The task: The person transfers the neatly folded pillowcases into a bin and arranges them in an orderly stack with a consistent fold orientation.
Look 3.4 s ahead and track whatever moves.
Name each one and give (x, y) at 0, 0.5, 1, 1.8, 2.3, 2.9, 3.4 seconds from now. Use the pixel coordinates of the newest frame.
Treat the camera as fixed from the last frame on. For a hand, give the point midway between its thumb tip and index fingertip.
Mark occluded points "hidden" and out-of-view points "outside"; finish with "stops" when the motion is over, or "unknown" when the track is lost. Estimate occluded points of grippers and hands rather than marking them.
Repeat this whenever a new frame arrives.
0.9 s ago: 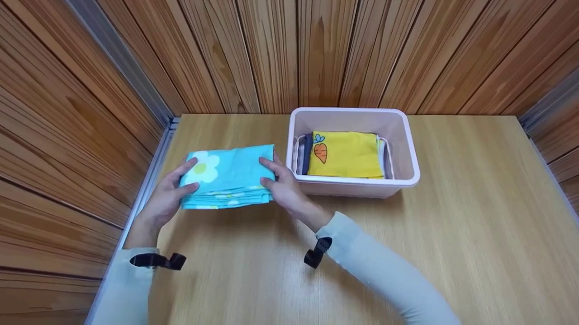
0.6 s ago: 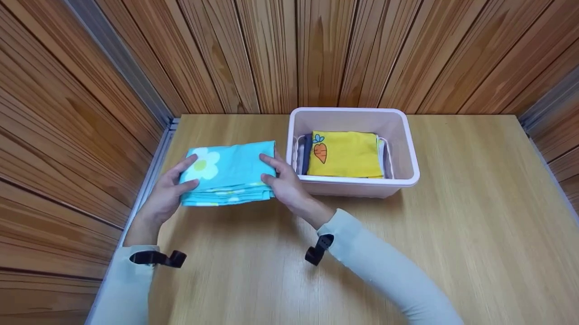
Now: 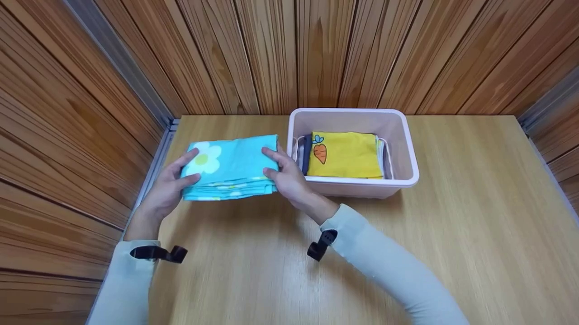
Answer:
folded turquoise flower-print pillowcase: (231, 168) (235, 165) (240, 163) (258, 157) (270, 153) (282, 147) hidden
left hand: (203, 161) (208, 158) (212, 156) (228, 150) (239, 144) unknown
right hand: (267, 157) (272, 155) (278, 154) (295, 147) (308, 145) (320, 140) unknown

